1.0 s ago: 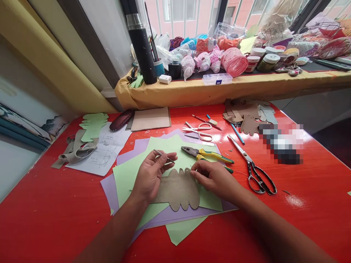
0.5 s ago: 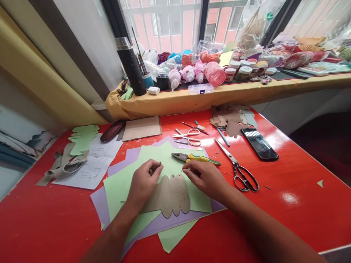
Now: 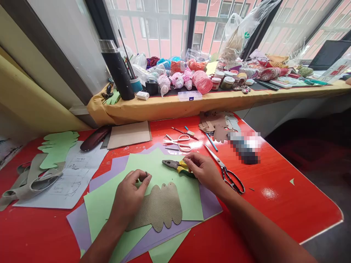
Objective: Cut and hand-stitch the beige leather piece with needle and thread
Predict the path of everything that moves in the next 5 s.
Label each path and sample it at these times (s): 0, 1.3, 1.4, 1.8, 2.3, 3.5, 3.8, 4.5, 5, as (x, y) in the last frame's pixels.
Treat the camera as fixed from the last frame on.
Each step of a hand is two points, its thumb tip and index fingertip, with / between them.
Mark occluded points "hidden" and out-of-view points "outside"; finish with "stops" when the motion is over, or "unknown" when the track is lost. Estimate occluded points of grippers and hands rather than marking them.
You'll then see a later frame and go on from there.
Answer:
thin metal punch rod: (144, 175) (135, 170) (135, 171) (152, 187) (164, 198) (156, 181) (152, 183) (160, 193) (156, 190)
needle with thread: (183, 159) (191, 136) (192, 138) (191, 154) (183, 165) (175, 178) (175, 178) (171, 185) (174, 179)
left hand: (151, 176)/(147, 183) (136, 170)/(136, 168) (136, 171)/(135, 168) (155, 184)/(157, 189) (167, 197)/(171, 203) (155, 177)/(153, 177) (158, 178)/(162, 183) (171, 191)/(171, 197) (166, 189)/(167, 193)
right hand: (184, 159)/(184, 163) (192, 136)/(194, 140) (192, 136)/(195, 142) (195, 143)/(199, 148) (193, 147)/(192, 153) (182, 167)/(186, 177) (181, 168)/(185, 177) (172, 178)/(178, 186) (178, 169)/(182, 177)

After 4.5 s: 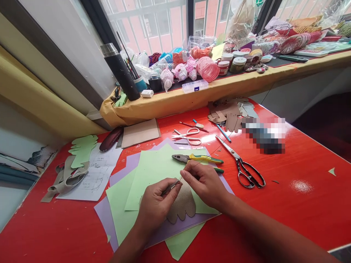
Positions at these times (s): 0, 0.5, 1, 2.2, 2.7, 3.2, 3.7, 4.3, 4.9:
thin metal punch rod: (171, 186) (167, 184) (164, 185) (131, 172) (118, 167) (161, 179) hidden hidden (159, 177)
needle with thread: (180, 178) (183, 172) (180, 176) (165, 182) (179, 179) (176, 178) (181, 171) (178, 182) (180, 169)
left hand: (181, 184)/(183, 190) (176, 183)/(178, 186) (174, 183)/(173, 190) (137, 169)/(145, 171) (117, 164)/(119, 162) (167, 178)/(170, 179) (165, 174)/(174, 177) (170, 178)/(177, 178) (157, 168)/(160, 171)
right hand: (181, 171)/(188, 180) (186, 163)/(192, 170) (182, 169)/(188, 178) (172, 197)/(167, 205) (181, 177)/(180, 183) (178, 173)/(173, 177) (195, 153)/(188, 166) (185, 164)/(181, 179) (196, 154)/(190, 171)

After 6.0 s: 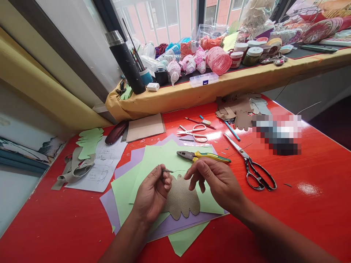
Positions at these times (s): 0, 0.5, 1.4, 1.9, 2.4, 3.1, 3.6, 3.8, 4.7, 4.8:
thin metal punch rod: (166, 171) (167, 170) (167, 170) (167, 172) (170, 172) (171, 190) (160, 168) (158, 163) (155, 163) (155, 164)
needle with thread: (181, 171) (181, 170) (181, 171) (183, 173) (184, 170) (188, 167) (186, 167) (186, 168) (184, 173) (183, 174)
left hand: (162, 167)/(164, 167) (162, 166)/(164, 167) (162, 166)/(164, 169) (167, 169)/(168, 169) (169, 172)/(171, 170) (165, 191)/(162, 179) unknown
right hand: (196, 160)/(187, 178) (197, 162)/(187, 178) (187, 168)/(183, 174) (186, 170)/(188, 178) (186, 169)/(188, 177) (192, 164)/(195, 173) (189, 166)/(192, 173) (189, 166)/(192, 174) (188, 172)/(189, 179) (186, 172)/(189, 180)

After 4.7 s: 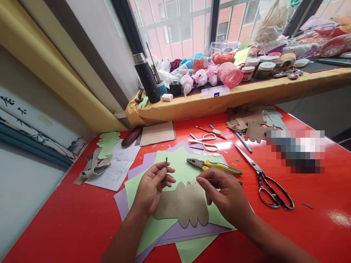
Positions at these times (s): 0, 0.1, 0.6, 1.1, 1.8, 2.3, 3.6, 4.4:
thin metal punch rod: (166, 167) (166, 168) (155, 163) (165, 164) (170, 169) (181, 174) (192, 184) (190, 181)
left hand: (169, 168)/(169, 165) (169, 168)/(169, 165) (160, 168)/(158, 168) (167, 168)/(165, 169) (170, 169)/(167, 171) (184, 180)/(180, 182) (192, 190)/(192, 193) (188, 186)/(191, 188)
right hand: (198, 178)/(199, 186) (197, 179)/(198, 187) (195, 180)/(197, 188) (196, 179)/(197, 187) (194, 180)/(196, 188) (198, 175)/(201, 183) (200, 175)/(200, 180) (199, 173)/(202, 180)

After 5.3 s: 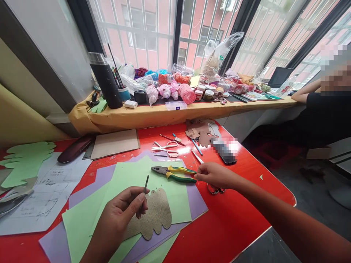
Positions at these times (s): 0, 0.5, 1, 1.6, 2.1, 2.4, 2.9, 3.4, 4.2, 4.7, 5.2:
thin metal punch rod: (145, 188) (144, 187) (145, 187) (130, 177) (150, 163) (160, 160) (158, 157) stops
needle with thread: (193, 178) (198, 179) (197, 178) (171, 189) (174, 199) (175, 195) (172, 197) (167, 201) (154, 191) (157, 193) (157, 195)
left hand: (144, 192)/(148, 193) (144, 190)/(148, 192) (145, 188)/(150, 190) (133, 180)/(130, 182) (147, 165)/(147, 167) (156, 158)/(158, 159) (149, 188)/(149, 185) (150, 199)/(150, 200) (152, 196)/(152, 196) (155, 197)/(156, 198) (157, 197)/(155, 200)
right hand: (194, 177)/(203, 180) (199, 179)/(208, 184) (197, 176)/(207, 182) (172, 185)/(179, 194) (175, 196)/(182, 205) (176, 192)/(182, 201) (173, 196)/(179, 203) (168, 200)/(170, 203) (155, 192)/(159, 196) (155, 195)/(159, 200) (156, 198)/(160, 202)

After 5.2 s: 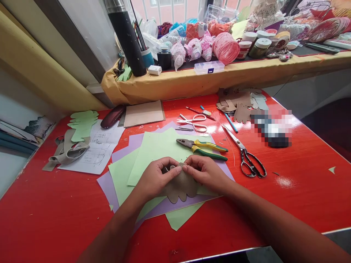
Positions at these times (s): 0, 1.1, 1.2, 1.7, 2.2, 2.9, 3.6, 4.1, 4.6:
needle with thread: (182, 166) (182, 165) (183, 165) (183, 163) (184, 163) (184, 162) (186, 165) (189, 163) hidden
left hand: (182, 167)/(180, 170) (184, 172)/(179, 175) (184, 172)/(179, 175) (180, 169)/(179, 170) (176, 164)/(175, 173) (178, 164)/(175, 172) (175, 166)/(175, 169) (175, 166)/(177, 170) (178, 172)/(181, 177)
right hand: (181, 168)/(185, 173) (183, 164)/(187, 172) (183, 164)/(187, 172) (184, 162)/(188, 171) (185, 162)/(190, 170) (184, 162)/(188, 170) (187, 163)/(191, 170) (190, 163)/(192, 166) (186, 180)/(186, 176)

